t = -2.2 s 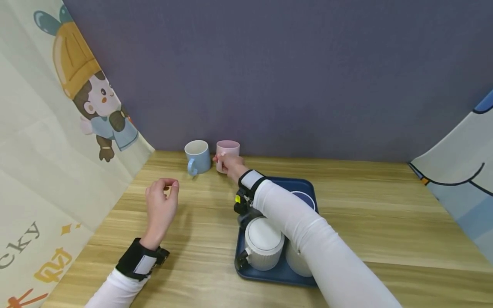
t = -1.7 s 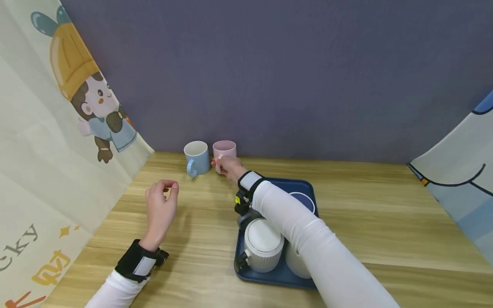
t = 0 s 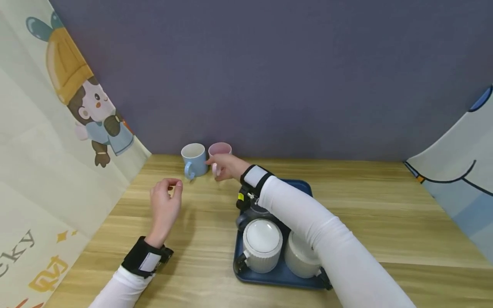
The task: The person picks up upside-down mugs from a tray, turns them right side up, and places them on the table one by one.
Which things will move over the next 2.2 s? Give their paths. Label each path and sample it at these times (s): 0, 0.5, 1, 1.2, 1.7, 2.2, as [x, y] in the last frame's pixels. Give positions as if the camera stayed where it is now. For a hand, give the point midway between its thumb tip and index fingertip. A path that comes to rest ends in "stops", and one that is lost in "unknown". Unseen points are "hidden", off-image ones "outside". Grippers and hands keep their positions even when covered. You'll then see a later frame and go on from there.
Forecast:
left hand: [179, 182] [187, 174] [198, 169] [201, 167] [208, 167] [214, 165]
right hand: [210, 163] [210, 156] [237, 150] [247, 148] [266, 159] [286, 167]

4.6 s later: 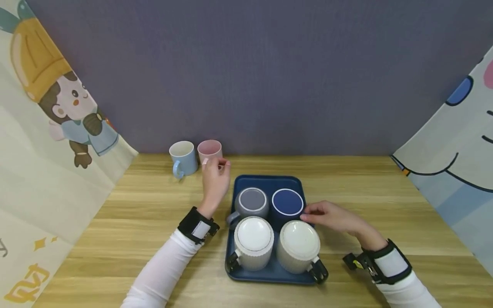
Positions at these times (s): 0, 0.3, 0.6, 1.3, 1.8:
dark blue mug: [287, 207] [287, 207] [287, 207] [287, 203] [288, 187]
right hand: [306, 223] [306, 223] [306, 223] [306, 213] [308, 195]

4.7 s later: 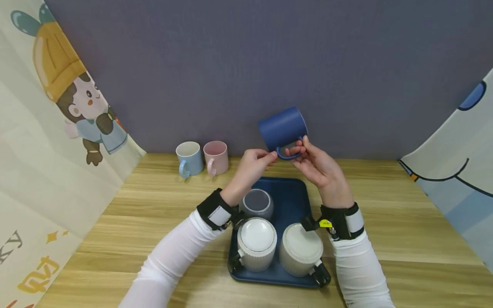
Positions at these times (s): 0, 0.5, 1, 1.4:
left hand: [280, 156] [277, 148] [273, 143] [272, 143]
right hand: [306, 139] [301, 138] [294, 141] [292, 142]

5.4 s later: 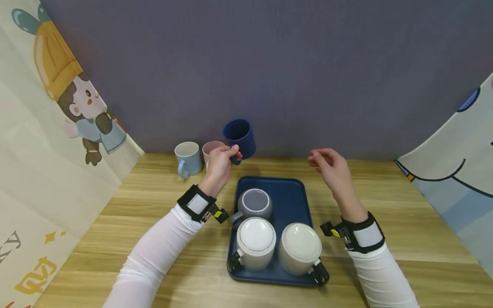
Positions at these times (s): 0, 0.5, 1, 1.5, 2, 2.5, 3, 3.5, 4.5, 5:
dark blue mug: [240, 139] [237, 144] [238, 149] [240, 152] [240, 154] [240, 156] [239, 157] [244, 151] stops
left hand: [239, 147] [235, 153] [236, 157] [237, 159] [237, 161] [237, 162] [238, 162] [243, 156] [244, 157] [238, 156]
right hand: [316, 152] [326, 160] [335, 168] [342, 174] [344, 177] [356, 182] [363, 183] [370, 173] [382, 174] [378, 174]

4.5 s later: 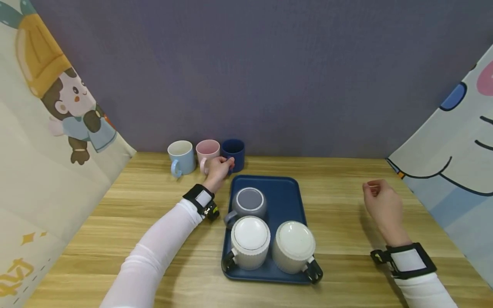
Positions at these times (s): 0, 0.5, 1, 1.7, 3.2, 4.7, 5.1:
dark blue mug: [233, 155] [222, 150] stops
left hand: [233, 161] [227, 160] [225, 165] [222, 177] [230, 213] [232, 217] [233, 212]
right hand: [374, 186] [370, 185] [356, 183] [346, 181] [320, 176] [300, 171] [297, 166]

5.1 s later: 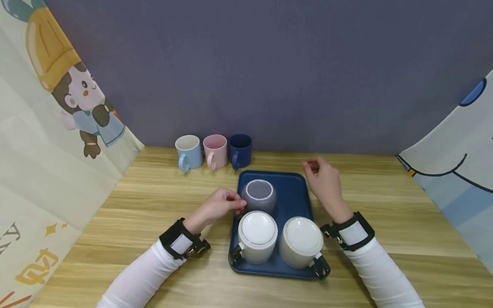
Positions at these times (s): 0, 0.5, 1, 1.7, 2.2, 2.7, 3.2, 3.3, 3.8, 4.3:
gray mug: [259, 196] [258, 182] [261, 163] [265, 137] [270, 128] [273, 125] [275, 122] [275, 122] [282, 120] [286, 119]
left hand: [245, 208] [247, 190] [251, 171] [258, 147] [262, 138] [265, 135] [268, 132] [269, 131] [276, 131] [281, 131]
right hand: [309, 163] [312, 154] [313, 149] [302, 145] [291, 146] [286, 143] [288, 141] [288, 140] [288, 138] [291, 137]

